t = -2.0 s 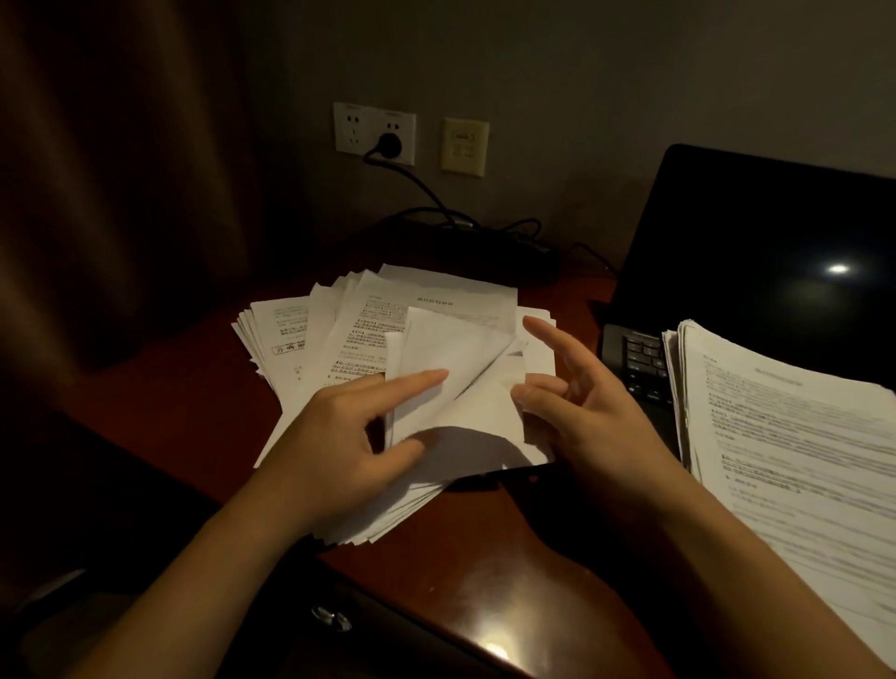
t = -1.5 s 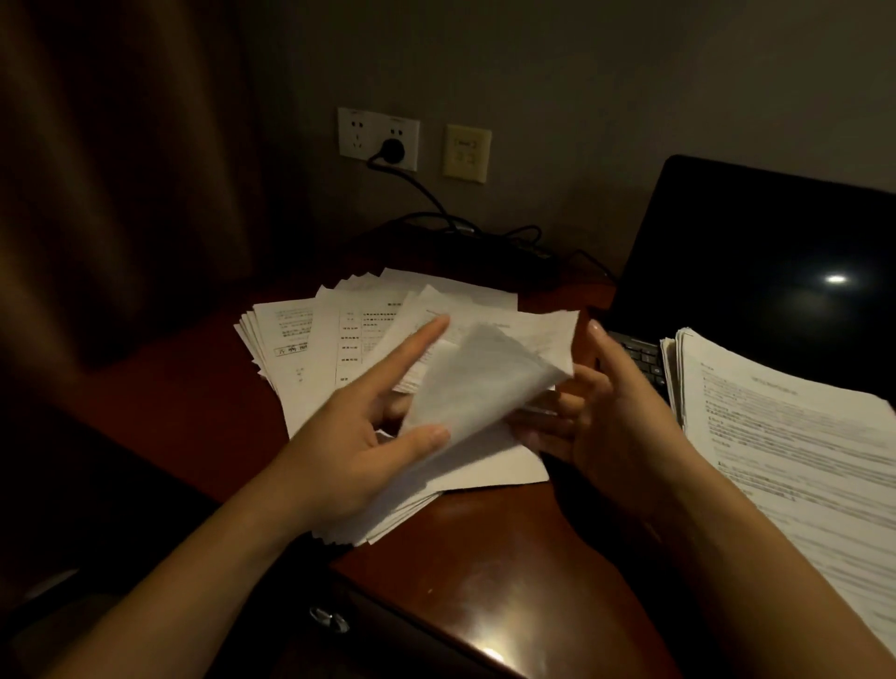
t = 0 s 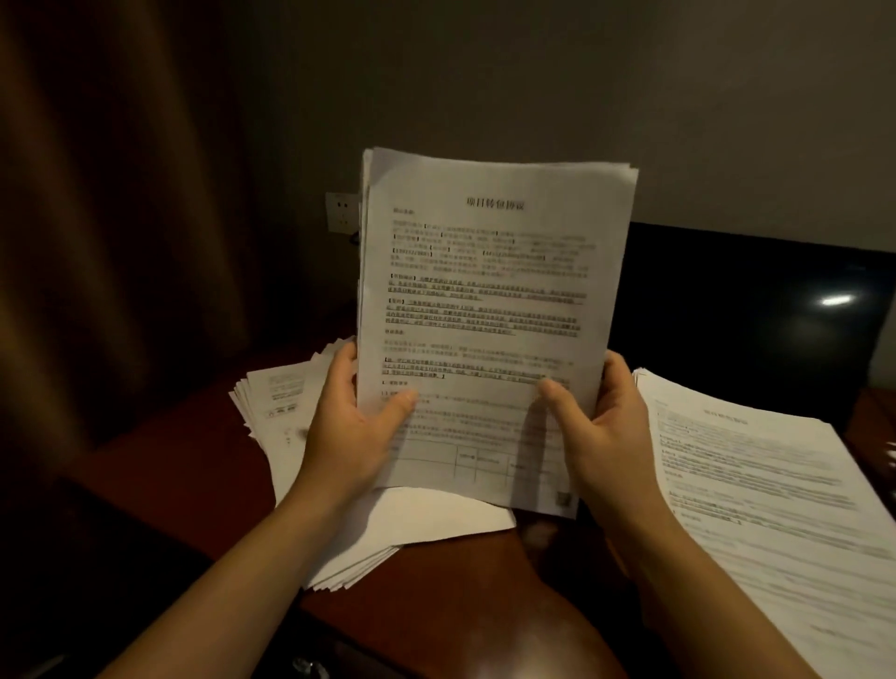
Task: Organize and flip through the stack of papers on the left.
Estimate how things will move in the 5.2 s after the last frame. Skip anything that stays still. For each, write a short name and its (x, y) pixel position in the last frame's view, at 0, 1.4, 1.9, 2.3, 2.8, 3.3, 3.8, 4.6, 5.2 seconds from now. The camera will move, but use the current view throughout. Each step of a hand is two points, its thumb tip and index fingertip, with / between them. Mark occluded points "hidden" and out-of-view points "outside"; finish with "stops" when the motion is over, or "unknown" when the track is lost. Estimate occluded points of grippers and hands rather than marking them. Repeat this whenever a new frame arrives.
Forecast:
sheaf of densely printed contract pages: (487, 329) (767, 513) (758, 516) (758, 497) stops
sheaf of papers with printed table: (385, 518) (385, 518) (385, 518) (385, 518) (385, 518) (360, 436) (413, 429) (414, 424) (411, 420)
loose fanned pile of printed papers: (287, 420) (287, 420) (287, 420) (287, 420) (287, 420) (240, 405) (311, 417) stops
left hand: (409, 395)/(393, 346) (676, 487)/(691, 431) (710, 506)/(682, 475) (647, 475)/(619, 424) (414, 449)/(412, 413) (381, 442)/(374, 405) (415, 443)/(432, 420) (413, 454)/(424, 472) (436, 480)/(439, 411)
right hand: (546, 382)/(560, 357) (885, 527)/outside (875, 544)/(891, 500) (737, 503)/(741, 463) (499, 459)/(492, 433) (475, 453)/(483, 418) (480, 489)/(487, 420) (482, 464)/(502, 398) (476, 467)/(495, 390)

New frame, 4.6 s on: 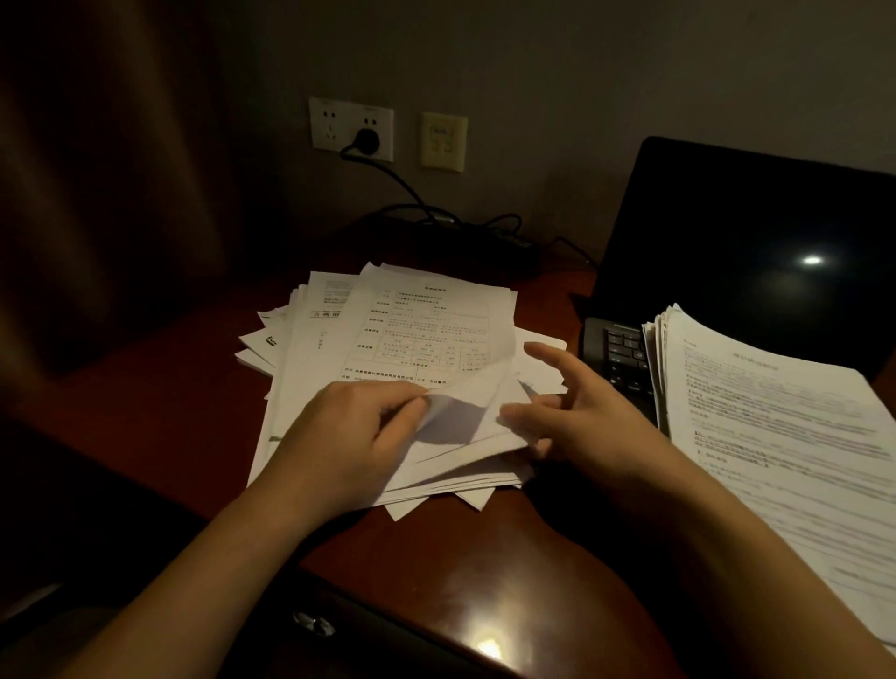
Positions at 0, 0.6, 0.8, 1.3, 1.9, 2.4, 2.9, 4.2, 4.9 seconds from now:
left hand: (423, 398)/(433, 417) (450, 428)/(454, 350) (446, 418)/(455, 367) (420, 401)/(450, 369) (428, 404)/(454, 355) (451, 436)/(455, 394) (415, 394)/(432, 378) (428, 409)/(449, 350) (419, 393)/(446, 327)
right hand: (499, 411)/(520, 339) (494, 414)/(514, 329) (487, 404)/(515, 330) (490, 403)/(512, 332) (492, 404)/(513, 333) (488, 402)/(512, 335) (495, 412)/(510, 340) (494, 397)/(493, 383) (497, 411)/(506, 346)

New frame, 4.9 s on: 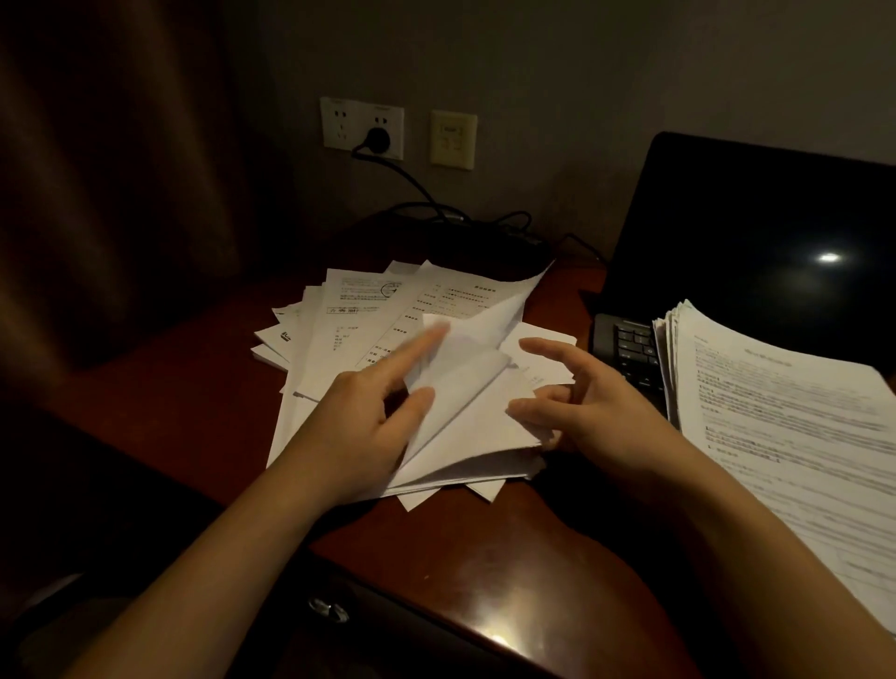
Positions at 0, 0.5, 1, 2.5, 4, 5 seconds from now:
sheaf of papers with printed table: (442, 357) (443, 357) (445, 357) (512, 353) (505, 250) (824, 471)
left hand: (432, 386)/(458, 320) (469, 428)/(470, 385) (474, 456)/(477, 378) (457, 357)/(460, 323) (431, 294)/(421, 250) (706, 417)/(715, 345)
right hand: (508, 404)/(517, 340) (501, 391)/(521, 338) (497, 401)/(516, 341) (552, 396)/(544, 349) (560, 294)/(573, 264) outside

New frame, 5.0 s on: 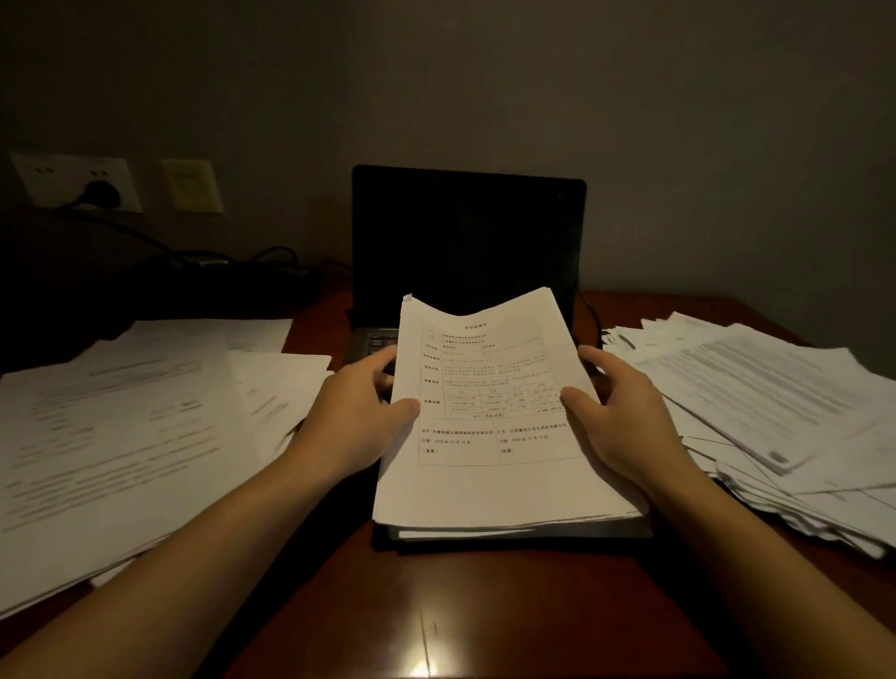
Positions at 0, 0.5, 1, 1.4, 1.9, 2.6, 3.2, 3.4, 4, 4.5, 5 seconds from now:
sheaf of forms with handwriting: (112, 448) (112, 448) (112, 448) (112, 448) (15, 462) (0, 459) outside outside stops
loose fanned pile of printed papers: (273, 392) (273, 392) (273, 392) (273, 392) (228, 377) (150, 547) stops
left hand: (415, 397)/(413, 336) (438, 407)/(425, 381) (375, 406)/(353, 364) (187, 436)/(171, 390) (146, 441)/(130, 399) (172, 503)/(190, 428) (133, 479)/(156, 432) (126, 477)/(147, 443) (123, 465)/(132, 429) (125, 474)/(142, 430) (116, 478)/(145, 437)
right hand: (566, 386)/(575, 344) (565, 393)/(572, 374) (444, 379)/(455, 364) (246, 407)/(264, 391) (214, 422)/(238, 385) (208, 466)/(230, 395) (194, 464)/(227, 382) (194, 454)/(231, 378) (203, 462)/(229, 380) (195, 457)/(226, 384) (202, 450)/(230, 382)

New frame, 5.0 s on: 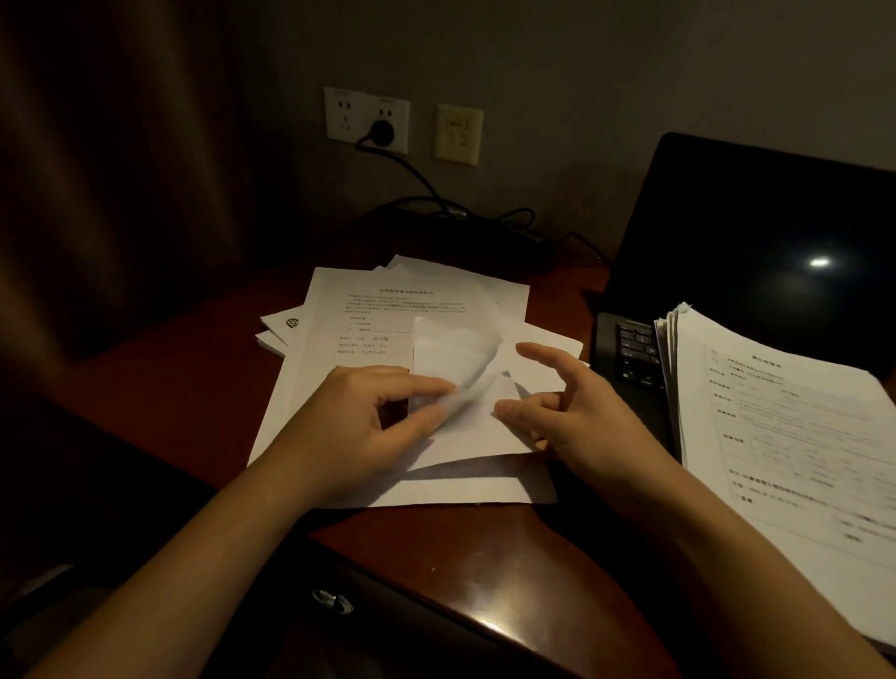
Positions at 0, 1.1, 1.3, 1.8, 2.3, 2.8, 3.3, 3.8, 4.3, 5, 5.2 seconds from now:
sheaf of forms with handwriting: (398, 368) (470, 379) (489, 376) (500, 253) (528, 241) (510, 243) (697, 346) (781, 465) (769, 469) (812, 454) (812, 454)
left hand: (447, 412)/(457, 377) (496, 425)/(488, 322) (479, 392)/(484, 338) (408, 268)/(397, 215) (453, 273)/(448, 226) (445, 282)/(409, 207) (629, 336)/(647, 266) (725, 435)/(731, 354) (756, 453)/(720, 400) (584, 413)/(556, 346) (498, 420)/(478, 359)
right hand: (495, 404)/(514, 342) (541, 367)/(530, 373) (546, 404)/(540, 369) (576, 333)/(581, 292) (573, 311)/(593, 276) (588, 308)/(599, 277) (836, 397)/(883, 333) outside outside (621, 409)/(614, 387) (547, 379)/(540, 349)

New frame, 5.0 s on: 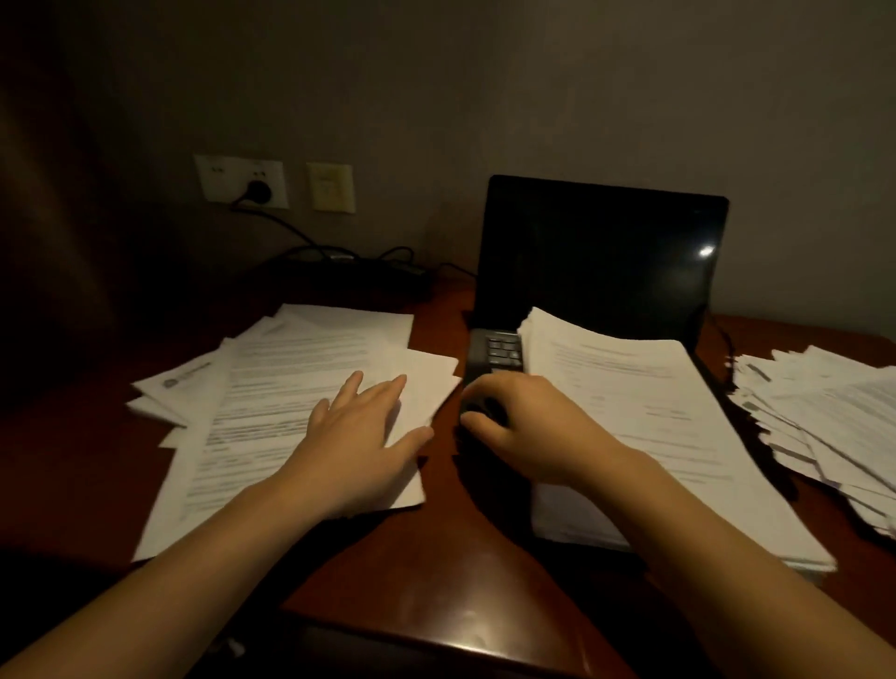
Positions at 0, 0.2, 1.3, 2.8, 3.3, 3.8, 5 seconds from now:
left hand: (431, 417)/(407, 364) (357, 439)/(342, 388) (324, 438)/(330, 390) (287, 420)/(317, 389) (337, 450)/(325, 385) (294, 424)/(315, 435) (328, 465)/(334, 422)
right hand: (460, 407)/(460, 390) (399, 394)/(396, 369) (369, 389)/(377, 351) (377, 408)/(383, 345) (376, 446)/(383, 367) (381, 434)/(392, 362) (364, 424)/(381, 366)

